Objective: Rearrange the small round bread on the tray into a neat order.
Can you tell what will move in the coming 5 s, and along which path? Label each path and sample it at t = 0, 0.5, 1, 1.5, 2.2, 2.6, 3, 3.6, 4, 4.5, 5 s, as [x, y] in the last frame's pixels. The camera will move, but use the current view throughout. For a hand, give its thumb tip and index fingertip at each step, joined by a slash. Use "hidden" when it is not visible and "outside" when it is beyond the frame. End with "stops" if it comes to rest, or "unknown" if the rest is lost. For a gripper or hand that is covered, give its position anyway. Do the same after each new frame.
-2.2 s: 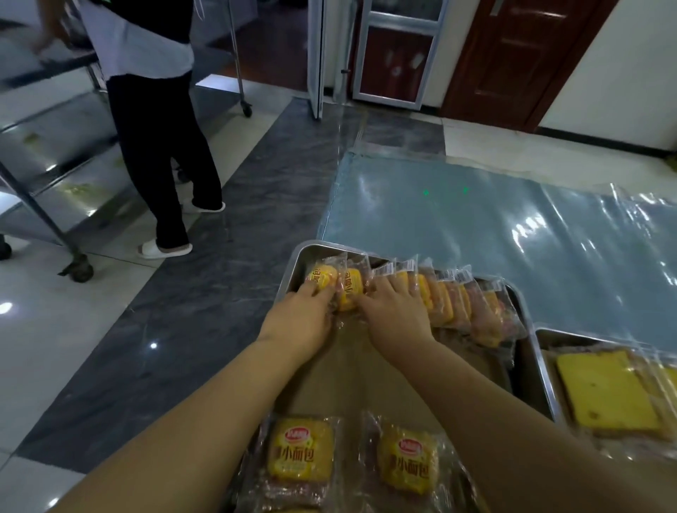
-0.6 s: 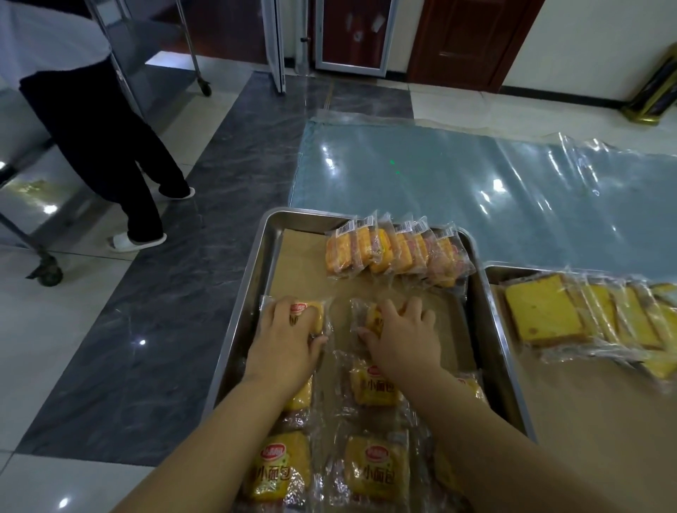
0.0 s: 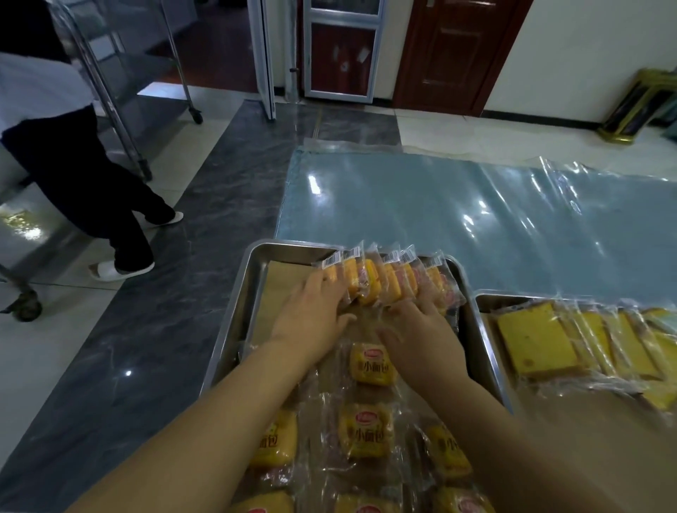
small round wrapped bread: [334, 273] [329, 273] [347, 274] [374, 331] [435, 361] [425, 357] [425, 358] [435, 374] [434, 378] [445, 385] [445, 385]
small round wrapped bread: [352, 275] [352, 275] [352, 275] [347, 297] [340, 328] [307, 325] [303, 314] [283, 319] stops
left hand: [354, 311]/[350, 280] [360, 303]/[357, 280] [339, 271]/[341, 268] [346, 309]/[360, 312] [318, 296]/[331, 293] [283, 295]/[279, 285] [319, 324]/[322, 308] [319, 341]/[321, 317] [375, 391]/[380, 353] [373, 337]/[372, 309] [383, 293]/[378, 290]
right hand: [379, 323]/[385, 306] [393, 326]/[398, 320] [400, 327]/[404, 316] [388, 329]/[391, 317] [459, 359]/[468, 338] [417, 361]/[412, 340] [418, 373]/[412, 331] [419, 388]/[422, 350] [423, 380]/[422, 351] [429, 331]/[425, 303] [408, 296]/[409, 294]

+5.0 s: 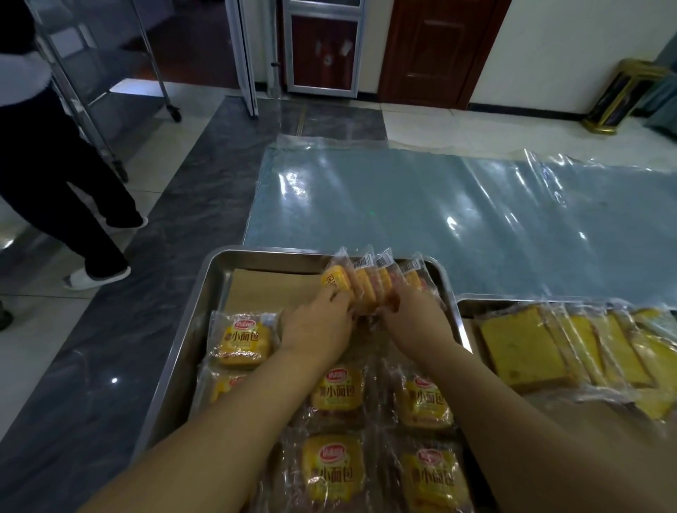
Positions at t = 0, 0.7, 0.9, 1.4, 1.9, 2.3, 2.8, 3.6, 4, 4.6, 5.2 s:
small round wrapped bread: [336, 282] [333, 339] [330, 339] [342, 341] [337, 341] [334, 340] [331, 340] [331, 329] stops
small round wrapped bread: [365, 286] [403, 314] [399, 333] [414, 348] [394, 342] [405, 350] [399, 353] [404, 362] stops
small round wrapped bread: [384, 280] [384, 280] [384, 280] [384, 280] [384, 280] [384, 280] [384, 280] [389, 281] [387, 274] [335, 282] [267, 289]
small round wrapped bread: [414, 279] [414, 279] [414, 279] [414, 279] [414, 279] [414, 279] [414, 279] [411, 287] [415, 283] [389, 274] [325, 300]
left hand: [355, 303]/[351, 299] [301, 353]/[319, 341] [318, 344]/[323, 326] [370, 349]/[364, 337] [372, 325]/[374, 310] [382, 324]/[392, 300] [358, 377]/[348, 339] [390, 328]/[412, 289] [393, 310]/[401, 277] [306, 265]/[309, 250] [255, 290]/[256, 259]
right hand: [383, 305]/[384, 303] [432, 310]/[422, 313] [428, 361]/[422, 358] [447, 340]/[435, 332] [415, 386]/[394, 359] [427, 345]/[425, 319] [408, 370]/[399, 342] [440, 300]/[433, 296] [433, 293]/[429, 287] [414, 278]/[404, 281] [354, 303]/[340, 303]

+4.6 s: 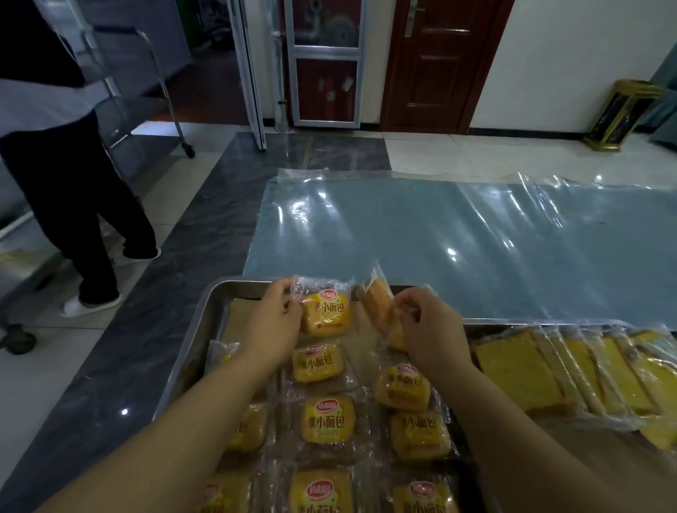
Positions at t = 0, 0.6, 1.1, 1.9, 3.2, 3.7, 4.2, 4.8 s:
small round wrapped bread: [326, 310] [264, 318] [255, 317] stops
small round wrapped bread: [378, 300] [318, 327] [314, 320] [317, 329] [316, 315] stops
small round wrapped bread: [398, 335] [398, 335] [398, 335] [398, 335] [398, 325] [382, 330] [390, 327] [387, 324]
left hand: [297, 294]/[301, 280] [251, 319]/[252, 289] [264, 340]/[264, 318] [299, 312]/[311, 302] [336, 349]/[335, 316] [338, 344]/[337, 312] [339, 343]/[338, 313] [336, 334]/[339, 314]
right hand: [402, 304]/[391, 307] [345, 330]/[332, 330] [337, 323]/[331, 317] [334, 319]/[340, 286] [382, 341]/[380, 328] [377, 331]/[368, 305] [374, 331]/[374, 305] [374, 331]/[373, 307]

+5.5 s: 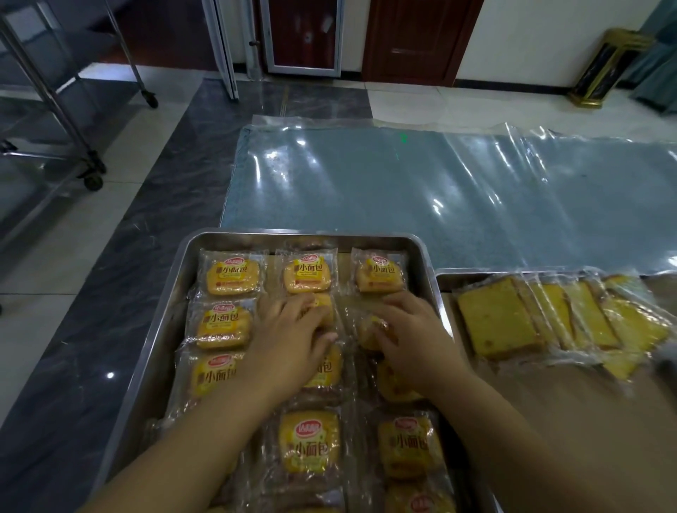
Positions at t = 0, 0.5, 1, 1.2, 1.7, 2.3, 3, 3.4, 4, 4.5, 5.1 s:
small round wrapped bread: [395, 382] [395, 382] [394, 373] [387, 368] [395, 369] stops
small round wrapped bread: [373, 330] [379, 315] [386, 316] stops
small round wrapped bread: [419, 500] [419, 500] [419, 500] [419, 500] [419, 500] outside [417, 510] stops
left hand: [335, 330]/[331, 299] [329, 349]/[326, 316] [337, 388]/[341, 353] [332, 391]/[336, 356] [339, 483]/[329, 419] outside/[333, 466] outside outside outside outside outside
right hand: [372, 324]/[366, 306] [381, 325]/[368, 312] [392, 401]/[382, 379] [386, 401]/[373, 363] [415, 489]/[406, 435] outside/[408, 480] outside outside outside outside outside

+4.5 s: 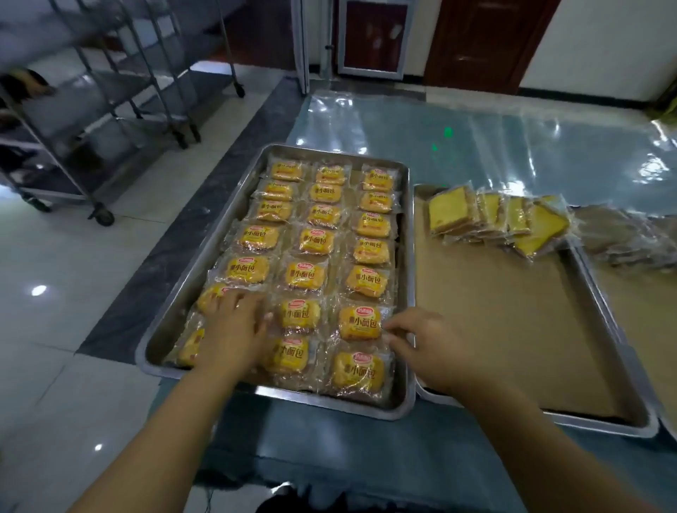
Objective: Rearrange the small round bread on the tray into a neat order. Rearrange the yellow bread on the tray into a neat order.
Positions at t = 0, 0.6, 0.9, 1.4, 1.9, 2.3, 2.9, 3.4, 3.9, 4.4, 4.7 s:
small round wrapped bread: [217, 297] [229, 298] [231, 296] [231, 301] [231, 301] [231, 301] [231, 301] [231, 301] [231, 301] [231, 301] hidden
wrapped yellow bread slice: [450, 209] [450, 209] [450, 209] [450, 209] [448, 208] [439, 216] [440, 278] [439, 321] [433, 349] [431, 367] [420, 380]
wrapped yellow bread slice: hidden hidden hidden hidden [491, 202] [484, 205] [526, 251] [524, 339] [524, 364] [530, 380] [535, 395]
left hand: [267, 314]/[263, 296] [241, 334]/[239, 302] [250, 321]/[252, 299] [400, 272]/[401, 263] [461, 231]/[462, 219] [453, 236]/[453, 207] [471, 291]/[467, 280] [478, 321]/[469, 308] [484, 361]/[474, 334] [479, 362]/[468, 341] [493, 299]/[481, 284]
right hand: [384, 334]/[380, 329] [352, 342]/[346, 337] [366, 329]/[361, 322] [477, 292]/[473, 289] [509, 225]/[509, 228] [490, 218]/[484, 218] [580, 246]/[573, 244] [571, 317]/[566, 310] [559, 370]/[543, 337] [573, 361]/[560, 341] [558, 285]/[551, 274]

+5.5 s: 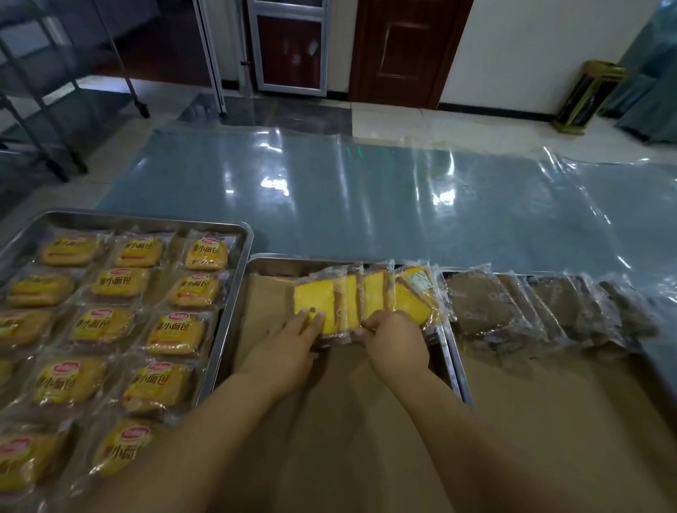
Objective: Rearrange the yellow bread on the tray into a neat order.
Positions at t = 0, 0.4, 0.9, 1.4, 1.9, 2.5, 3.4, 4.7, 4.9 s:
wrapped yellow bread slice: [315, 306] [296, 363] [295, 419] [281, 446] [283, 470] [282, 471] [282, 471] hidden hidden
wrapped yellow bread slice: [348, 301] [352, 327] [404, 428] [391, 438] [387, 461] [397, 459] [397, 459] [397, 459] hidden
wrapped yellow bread slice: [373, 294] [373, 294] [373, 294] [373, 294] [373, 294] [360, 297] [310, 369] [313, 396] [313, 396]
wrapped yellow bread slice: [411, 304] [411, 304] [411, 304] [411, 304] [411, 304] [402, 317] [395, 348] [390, 381] [390, 381]
wrapped yellow bread slice: [418, 281] [418, 281] [418, 281] [418, 281] [418, 281] [418, 281] [418, 281] [411, 297] [413, 298]
left hand: [317, 349]/[322, 308] [316, 400]/[311, 370] [304, 443]/[305, 404] [283, 486]/[294, 452] [296, 475]/[295, 448] [367, 347]/[367, 303] [283, 357]/[282, 323] [394, 306]/[393, 284] [403, 295]/[393, 253]
right hand: [358, 327]/[363, 327] [394, 339]/[390, 344] [435, 396]/[428, 388] [398, 484]/[384, 446] [405, 455]/[399, 429] [416, 320]/[434, 293] [420, 361]/[435, 341] [452, 304]/[462, 299] [445, 300]/[457, 302]

